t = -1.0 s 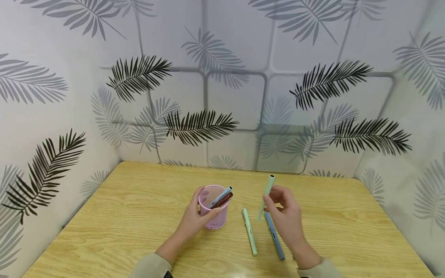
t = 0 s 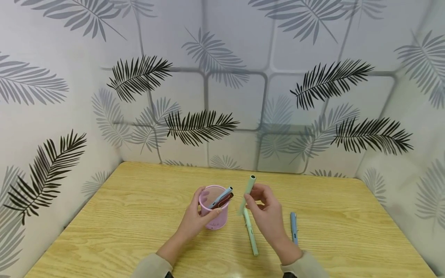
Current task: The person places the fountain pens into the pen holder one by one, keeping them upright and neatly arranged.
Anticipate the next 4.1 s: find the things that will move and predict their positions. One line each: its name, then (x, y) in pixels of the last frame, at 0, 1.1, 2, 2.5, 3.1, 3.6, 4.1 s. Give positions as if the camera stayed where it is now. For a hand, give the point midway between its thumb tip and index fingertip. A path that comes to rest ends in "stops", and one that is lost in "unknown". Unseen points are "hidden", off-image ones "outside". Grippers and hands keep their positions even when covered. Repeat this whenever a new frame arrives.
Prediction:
light green fountain pen: (247, 195) (236, 191) (218, 201) stops
right hand: (246, 187) (238, 186) (229, 194) (232, 196) (242, 195) (249, 199) (256, 200)

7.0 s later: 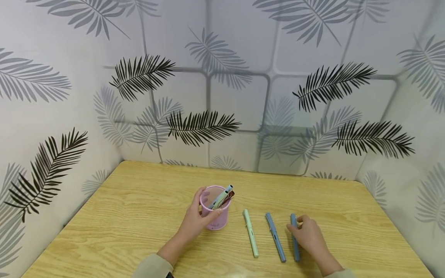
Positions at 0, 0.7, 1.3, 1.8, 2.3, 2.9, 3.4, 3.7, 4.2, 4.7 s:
blue fountain pen: (296, 238) (295, 237) (296, 236) (294, 231) (290, 228) (285, 223) (278, 218) (271, 214) (260, 210) (249, 202)
right hand: (289, 217) (287, 221) (289, 217) (287, 212) (284, 209) (279, 204) (273, 201) (267, 198) (258, 195) (249, 191)

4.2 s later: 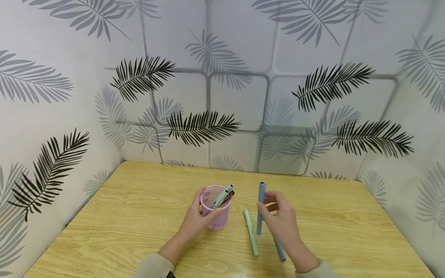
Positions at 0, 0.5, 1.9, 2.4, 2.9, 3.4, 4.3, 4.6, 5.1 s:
blue fountain pen: (260, 208) (249, 201) (231, 195) (224, 203) stops
right hand: (258, 194) (249, 191) (234, 189) (234, 192) (239, 195) (244, 195) (261, 203) (265, 206) (269, 213)

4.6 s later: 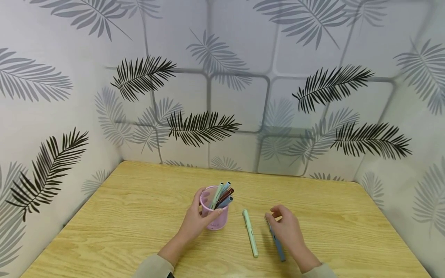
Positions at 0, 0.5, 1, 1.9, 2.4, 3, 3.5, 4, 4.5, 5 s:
blue fountain pen: (276, 239) (276, 239) (277, 238) (276, 237) (277, 235) (276, 229) (271, 223) (264, 217) (259, 213) (257, 208)
right hand: (265, 207) (268, 213) (267, 217) (268, 223) (268, 219) (267, 212) (264, 206) (258, 202) (254, 199) (253, 196)

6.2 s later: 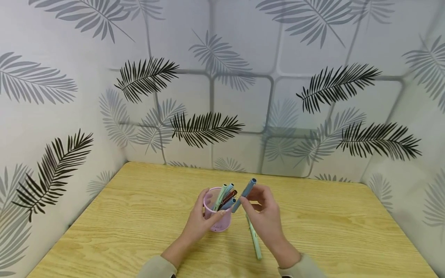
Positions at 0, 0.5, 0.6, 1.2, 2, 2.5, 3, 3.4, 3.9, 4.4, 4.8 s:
blue fountain pen: (243, 196) (239, 195) (238, 196) (228, 203) stops
right hand: (243, 190) (240, 191) (239, 191) (236, 194) (242, 199) (246, 201) (249, 206) (250, 212) (251, 216) (251, 218) (250, 221)

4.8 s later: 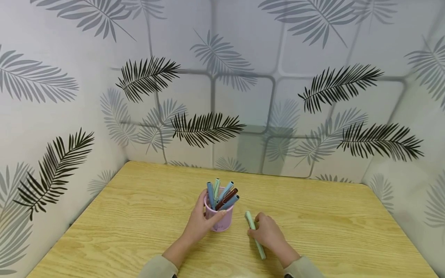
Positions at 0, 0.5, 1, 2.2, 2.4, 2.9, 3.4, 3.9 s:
light green fountain pen: (255, 235) (256, 235) (258, 233) (253, 221) (252, 220) (248, 209) (243, 197) (238, 194)
right hand: (251, 220) (252, 221) (252, 217) (249, 207) (249, 206) (247, 198) (244, 190) (241, 188)

